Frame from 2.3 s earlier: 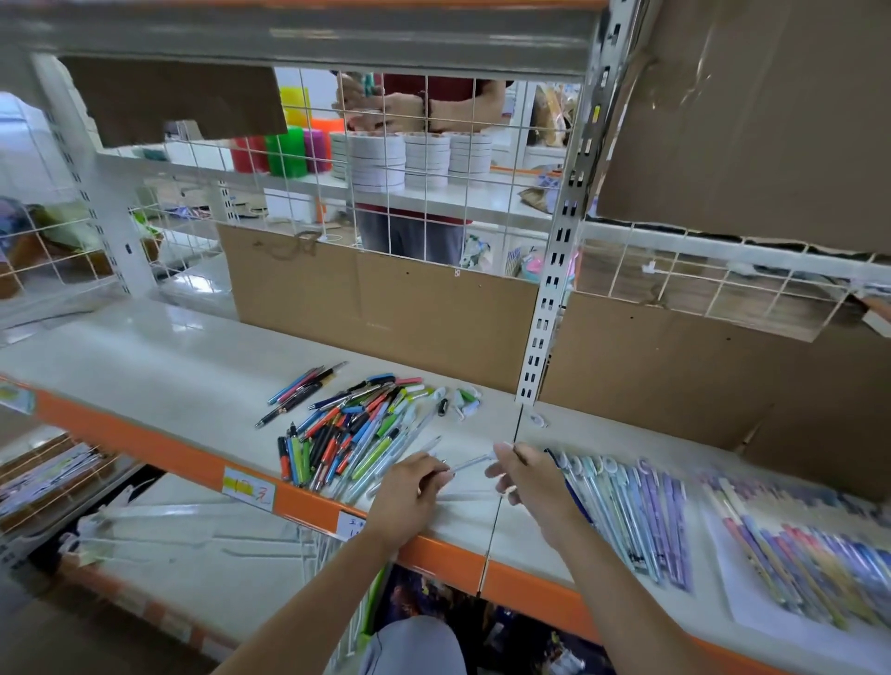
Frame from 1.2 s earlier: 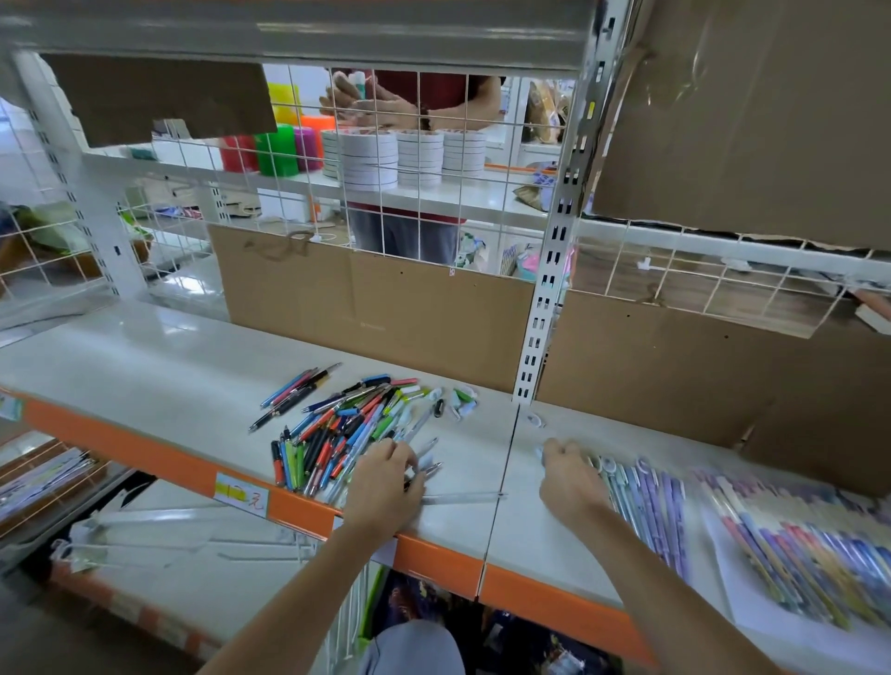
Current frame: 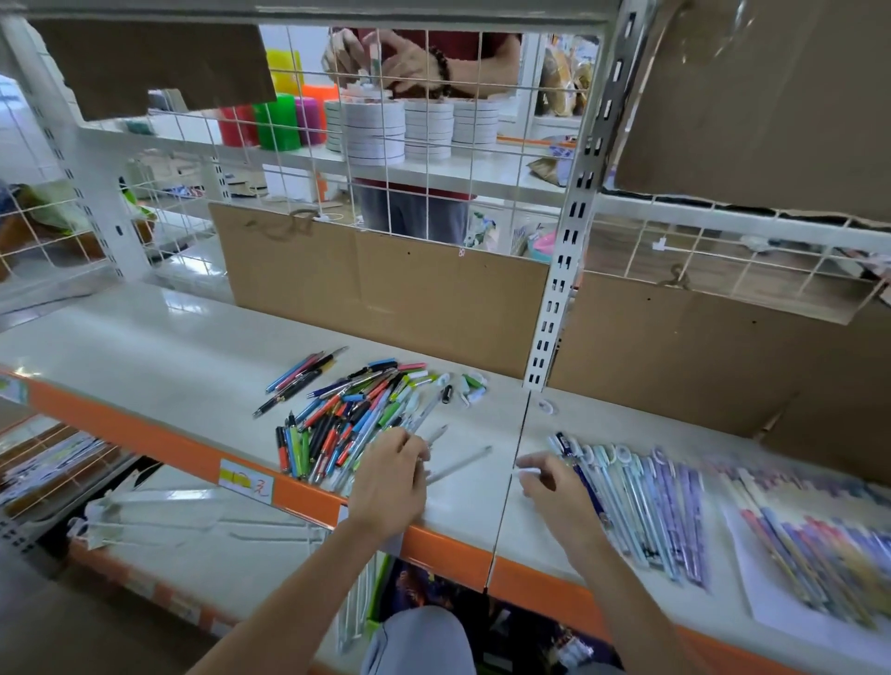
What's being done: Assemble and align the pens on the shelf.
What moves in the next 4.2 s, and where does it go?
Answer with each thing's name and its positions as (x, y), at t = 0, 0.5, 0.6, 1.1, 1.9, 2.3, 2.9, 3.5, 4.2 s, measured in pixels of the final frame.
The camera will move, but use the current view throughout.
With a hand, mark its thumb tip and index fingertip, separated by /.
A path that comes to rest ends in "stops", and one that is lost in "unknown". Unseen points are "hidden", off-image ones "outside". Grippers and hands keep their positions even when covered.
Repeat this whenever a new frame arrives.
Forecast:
pale blue pen: hidden hidden (385, 443) (389, 423) (495, 451) (491, 463) (488, 467) (509, 494) (503, 468)
pale blue pen cap: (526, 472) (537, 475) (533, 478) (517, 479) (539, 468) (551, 463) (561, 464) (539, 480) (547, 467)
left hand: (422, 457)/(428, 453) (453, 455)/(447, 447) (452, 459)/(446, 452) (398, 425)/(395, 422) (442, 458)/(447, 457) (437, 471)/(443, 469) (433, 478)/(440, 474) (497, 472)/(493, 455) (474, 468)/(477, 469)
right hand: (521, 468)/(511, 465) (528, 473)/(520, 477) (524, 476)/(517, 477) (507, 481)/(510, 476) (547, 465)/(532, 462) (548, 465)/(542, 455) (561, 470)/(552, 455) (541, 463)/(541, 478) (541, 468)/(529, 457)

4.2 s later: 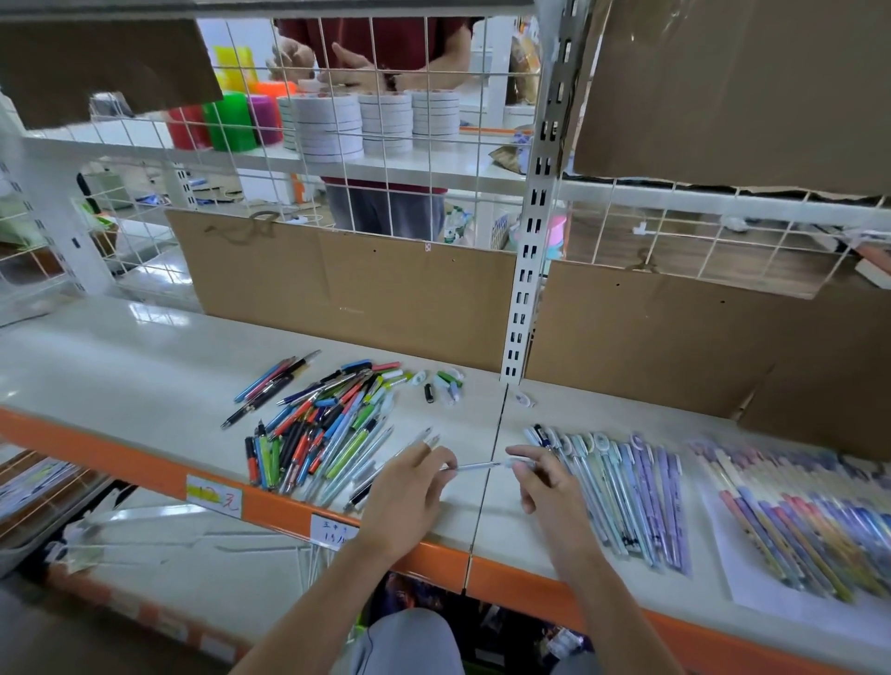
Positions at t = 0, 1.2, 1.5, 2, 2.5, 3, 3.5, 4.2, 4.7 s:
pale blue pen: (476, 466) (475, 472) (462, 468) (472, 466) (471, 469) (468, 468) (471, 466) (475, 475) (451, 455)
pale blue pen cap: (521, 462) (524, 465) (512, 476) (518, 460) (522, 461) (526, 458) (519, 460) (509, 469) (479, 434)
left hand: (448, 467)/(451, 468) (448, 464)/(448, 470) (444, 461)/(443, 470) (447, 464)/(446, 472) (451, 469)/(448, 476) (451, 466)/(447, 476) (447, 467)/(446, 475) (458, 474)/(455, 477) (444, 461)/(433, 474)
right hand: (515, 463)/(502, 453) (515, 466)/(512, 463) (509, 460)/(517, 467) (511, 463)/(502, 457) (515, 463)/(505, 457) (509, 463)/(506, 465) (512, 466)/(505, 454) (502, 472)/(495, 471) (459, 440)/(454, 461)

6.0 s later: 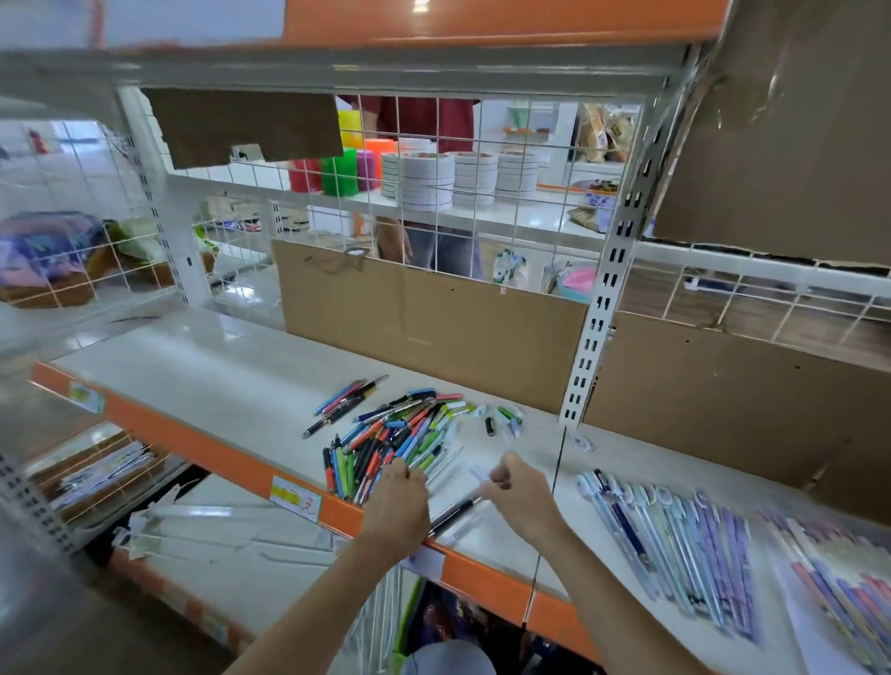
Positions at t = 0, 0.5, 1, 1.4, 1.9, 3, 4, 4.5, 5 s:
pale blue pen: (434, 470) (522, 495) (526, 506) (524, 504) (534, 510) (529, 523) (578, 524) (601, 524) (601, 524)
pale mint pen: hidden hidden hidden hidden (432, 486) (432, 486) (436, 463) (437, 465) (449, 465)
pale blue pen cap: (482, 475) (581, 506) (582, 502) (585, 508) (589, 508) hidden hidden (574, 484) (574, 484)
pale mint pen cap: hidden hidden hidden hidden hidden hidden (479, 410) (458, 407) (532, 514)
left hand: (418, 478)/(422, 472) (505, 492)/(502, 499) (503, 504)/(504, 506) (496, 501)/(502, 507) (501, 499)/(504, 510) (505, 511)/(510, 517) (429, 462)/(427, 462) stops
right hand: (486, 481)/(494, 483) (579, 511)/(575, 496) (581, 502)/(569, 484) (579, 508)/(579, 504) (593, 502)/(582, 502) (563, 508)/(557, 522) (589, 482)/(577, 471) (468, 431)/(449, 419) (532, 493)/(529, 495)

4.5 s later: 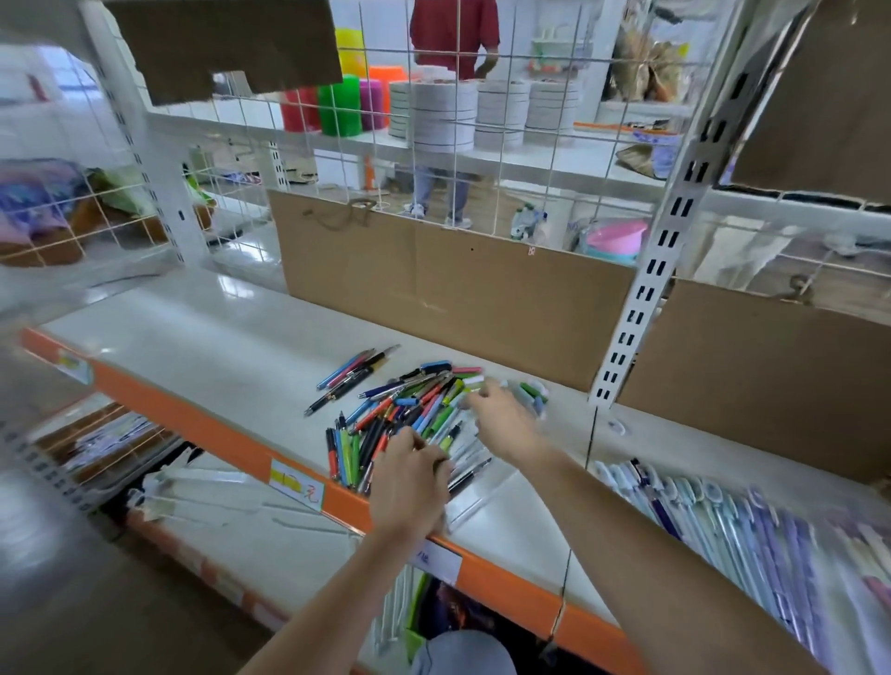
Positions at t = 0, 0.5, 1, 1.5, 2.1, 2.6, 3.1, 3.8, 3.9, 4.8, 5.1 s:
pale mint pen: (452, 452) (467, 453) (569, 511) (584, 526) (567, 497) (598, 505) (630, 514) stops
light blue pen: hidden hidden hidden (432, 457) (432, 457) (437, 448) (441, 440) (494, 461) (550, 482) (564, 503) (564, 504)
pale mint pen cap: (476, 385) (563, 515) (649, 515) (620, 519) (592, 464) (596, 469) (599, 473) hidden hidden hidden hidden
light blue pen cap: hidden hidden hidden hidden (500, 390) (500, 390) (530, 428) (591, 504) (593, 503) (628, 506) (611, 506)
left hand: (449, 447)/(447, 446) (447, 447)/(447, 451) (552, 514)/(548, 513) (557, 525)/(555, 522) (529, 483)/(532, 484) (439, 451)/(428, 444) (433, 440)/(426, 444) (484, 454)/(476, 465) (522, 481)/(516, 485) (523, 499)/(527, 505) (514, 501)/(513, 507)
right hand: (487, 412)/(465, 397) (562, 490)/(559, 492) (641, 511)/(627, 501) (612, 520)/(601, 507) (566, 463)/(572, 474) (561, 448)/(564, 431) (485, 402)/(465, 390) (575, 507)/(571, 503) (577, 506)/(573, 502) (619, 499)/(614, 496) (596, 501)/(584, 506)

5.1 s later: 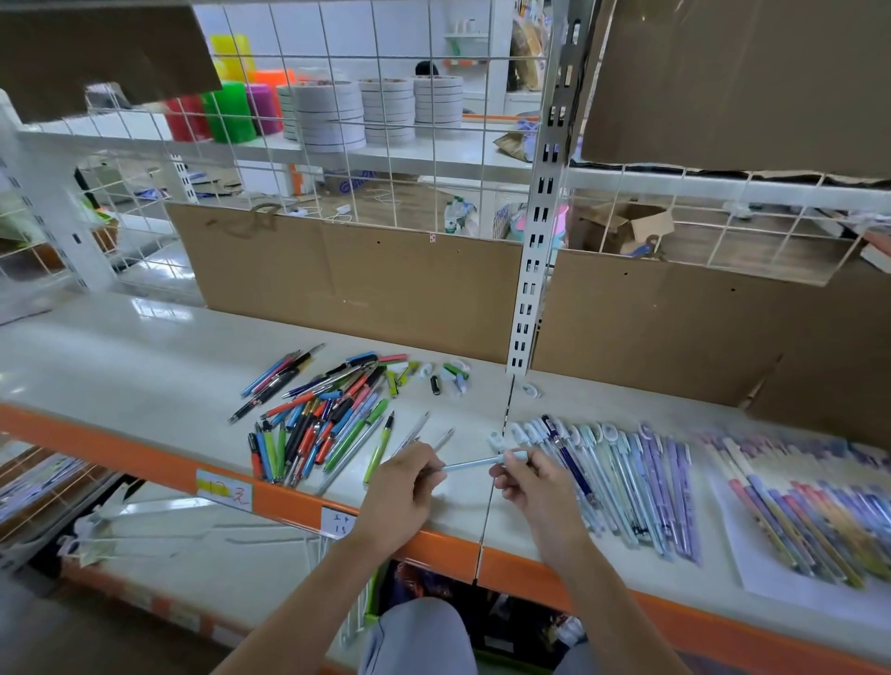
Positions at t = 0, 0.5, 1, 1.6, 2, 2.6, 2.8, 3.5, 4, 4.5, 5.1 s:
light blue pen: (476, 462) (458, 462) (489, 466) (524, 470) (546, 473) stops
blue slim pen: hidden hidden hidden (365, 416) (402, 435) (437, 458) (435, 458) (423, 440) (425, 442) (434, 452) (448, 456)
light blue pen cap: (515, 457) (469, 419) hidden hidden hidden hidden hidden hidden hidden hidden hidden
translucent teal pen cap: hidden hidden hidden hidden (479, 449) (487, 457) (487, 456) (448, 450) stops
blue pen cap: hidden hidden hidden hidden hidden hidden (460, 385) (460, 385) (464, 399) (477, 449) (471, 451)
left hand: (437, 469)/(435, 474) (443, 459)/(432, 457) (371, 429)/(360, 432) (360, 420)/(360, 430) (404, 428)/(403, 435) (426, 462)/(426, 453) (422, 467)/(425, 458) (410, 450)/(416, 457) (412, 450)/(418, 458) (413, 459)/(421, 455) (423, 460)/(430, 455)
right hand: (505, 456)/(495, 462) (461, 427)/(469, 423) (474, 413)/(469, 405) (425, 373)/(425, 370) (472, 452)/(471, 442) (493, 459)/(485, 445) (494, 457)/(486, 447) (480, 382)/(472, 378) (487, 393)/(477, 385) (496, 455)/(482, 444) (477, 459)/(470, 441)

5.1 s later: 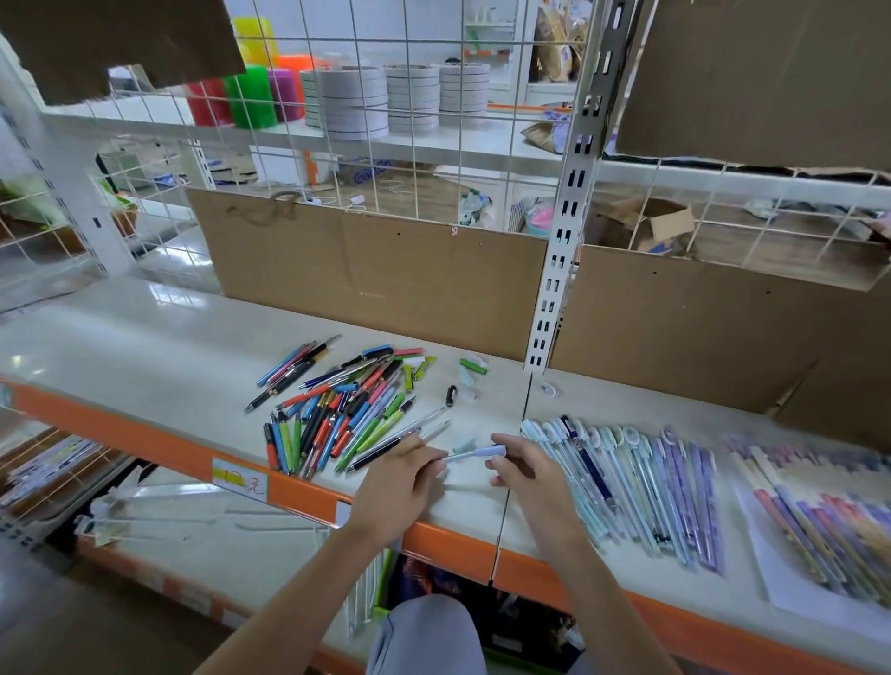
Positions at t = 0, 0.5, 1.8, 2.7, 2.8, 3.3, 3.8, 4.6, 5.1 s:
blue slim pen: (466, 454) (458, 465) hidden (513, 452) stops
translucent white pen: hidden hidden (427, 437) (479, 461) (479, 465) (485, 463) (482, 466) (499, 438) (517, 460)
blue pen cap: (491, 451) (481, 460) hidden (502, 433) (502, 433) (502, 433) (502, 433) hidden hidden
clear pen cap: (471, 391) (471, 391) hidden (529, 455) (530, 455) (519, 454) (512, 455) (500, 391) (490, 421)
left hand: (439, 456)/(446, 452) (439, 467)/(441, 468) (413, 429)/(406, 431) (460, 469)/(453, 471) (460, 470)/(454, 472) (462, 468)/(460, 471) (461, 473)/(459, 477) (427, 428)/(427, 433) (411, 428)/(406, 410)
right hand: (495, 458)/(488, 439) (481, 437)/(480, 468) (482, 392)/(482, 382) (525, 453)/(532, 444) (527, 454)/(534, 443) (518, 453)/(523, 444) (507, 461)/(505, 442) (489, 393)/(493, 403) (528, 391)/(524, 391)

